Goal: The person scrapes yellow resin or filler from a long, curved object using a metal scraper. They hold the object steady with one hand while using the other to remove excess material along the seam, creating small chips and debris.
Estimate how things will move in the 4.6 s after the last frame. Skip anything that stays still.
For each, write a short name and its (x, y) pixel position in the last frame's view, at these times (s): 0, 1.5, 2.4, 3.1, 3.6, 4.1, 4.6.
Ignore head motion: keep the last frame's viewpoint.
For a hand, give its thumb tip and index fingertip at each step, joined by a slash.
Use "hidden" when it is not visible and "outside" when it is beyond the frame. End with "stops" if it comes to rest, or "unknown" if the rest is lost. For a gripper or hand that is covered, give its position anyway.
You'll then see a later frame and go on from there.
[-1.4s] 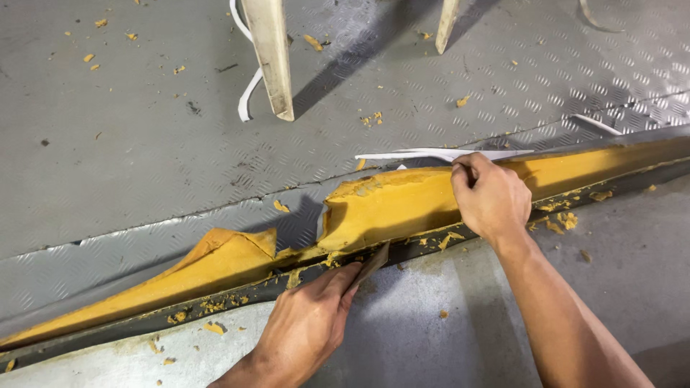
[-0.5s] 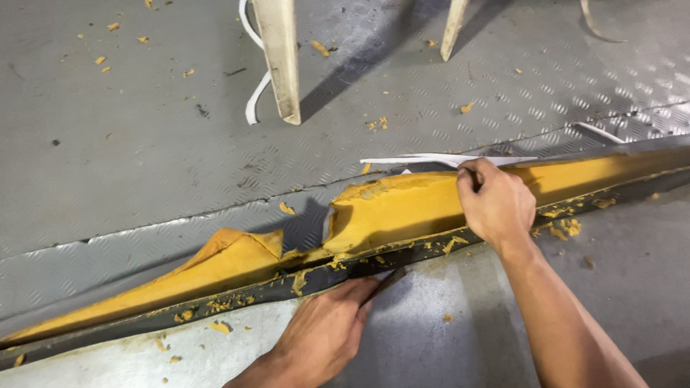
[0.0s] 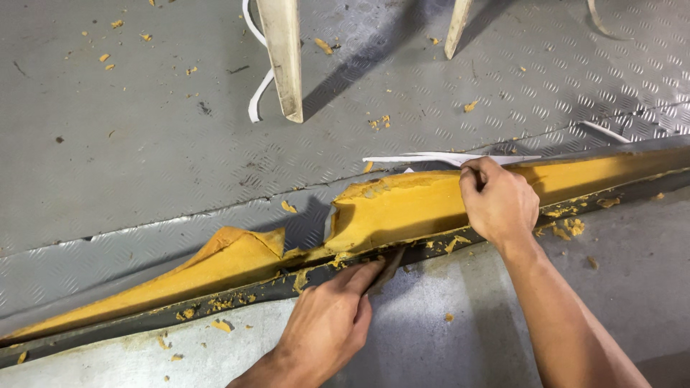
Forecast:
metal scraper: (388, 268) (403, 253) (396, 253) (393, 256) (390, 257) (393, 252) (404, 252)
left hand: (360, 301)/(373, 263) (385, 274)/(384, 260) (391, 266)/(384, 272) (390, 272)/(379, 290) (382, 274)/(376, 278) (388, 267)/(381, 269) (400, 267)/(394, 266)

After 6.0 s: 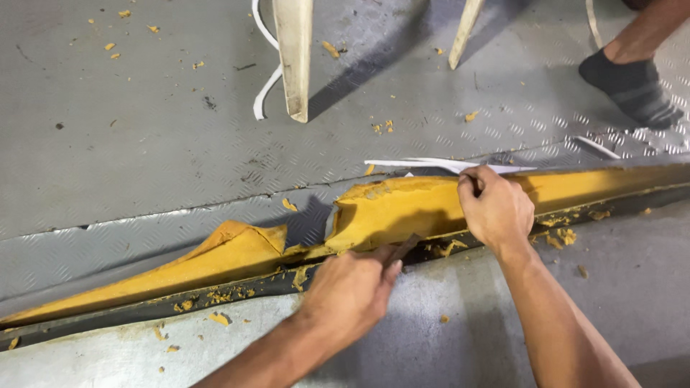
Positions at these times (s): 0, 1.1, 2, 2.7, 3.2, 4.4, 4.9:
metal scraper: (402, 250) (406, 252) (411, 256) (392, 260) (387, 253) (427, 252) (428, 252)
left hand: (391, 270)/(382, 269) (397, 267)/(397, 257) (401, 273)/(398, 253) (381, 273)/(385, 251) (378, 270)/(378, 250) (426, 260)/(419, 262) (427, 262)/(427, 244)

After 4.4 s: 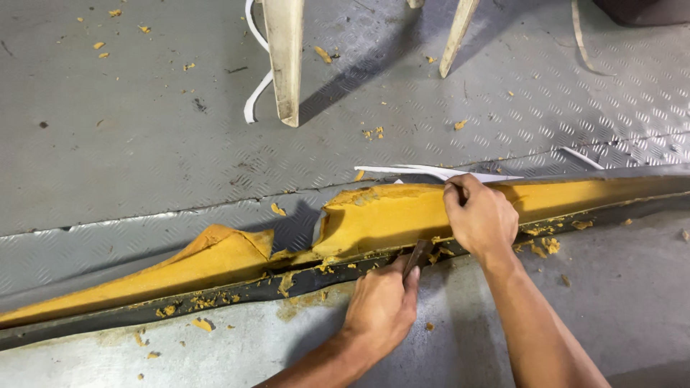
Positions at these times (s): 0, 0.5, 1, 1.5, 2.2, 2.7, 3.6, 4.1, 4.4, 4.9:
metal scraper: (417, 258) (419, 257) (416, 257) (418, 260) (403, 262) (408, 259) (407, 260) (407, 260) (432, 252) (432, 243)
left hand: (416, 266)/(409, 267) (417, 267)/(418, 249) (418, 264)/(414, 256) (419, 271)/(412, 277) (399, 273)/(396, 276) (406, 266)/(397, 274) (400, 273)/(397, 272) (397, 276)/(395, 283) (425, 265)/(422, 270) (433, 256)/(418, 265)

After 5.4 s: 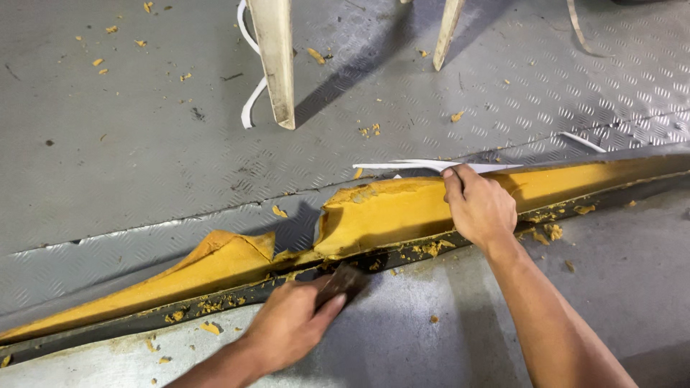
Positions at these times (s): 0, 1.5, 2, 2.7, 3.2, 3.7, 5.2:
metal scraper: (343, 283) (282, 369) stops
left hand: (338, 306)/(337, 297) (360, 256)/(376, 242) (357, 258)/(373, 246) (352, 266)/(344, 262) (350, 268)/(336, 262) (354, 265)/(342, 259) (349, 262)/(338, 256)
right hand: (448, 175)/(450, 179) (461, 236)/(464, 225) (436, 243)/(447, 233) (381, 259)/(389, 246) (375, 263)/(386, 254) (369, 259)/(384, 250) (380, 254)/(386, 248)

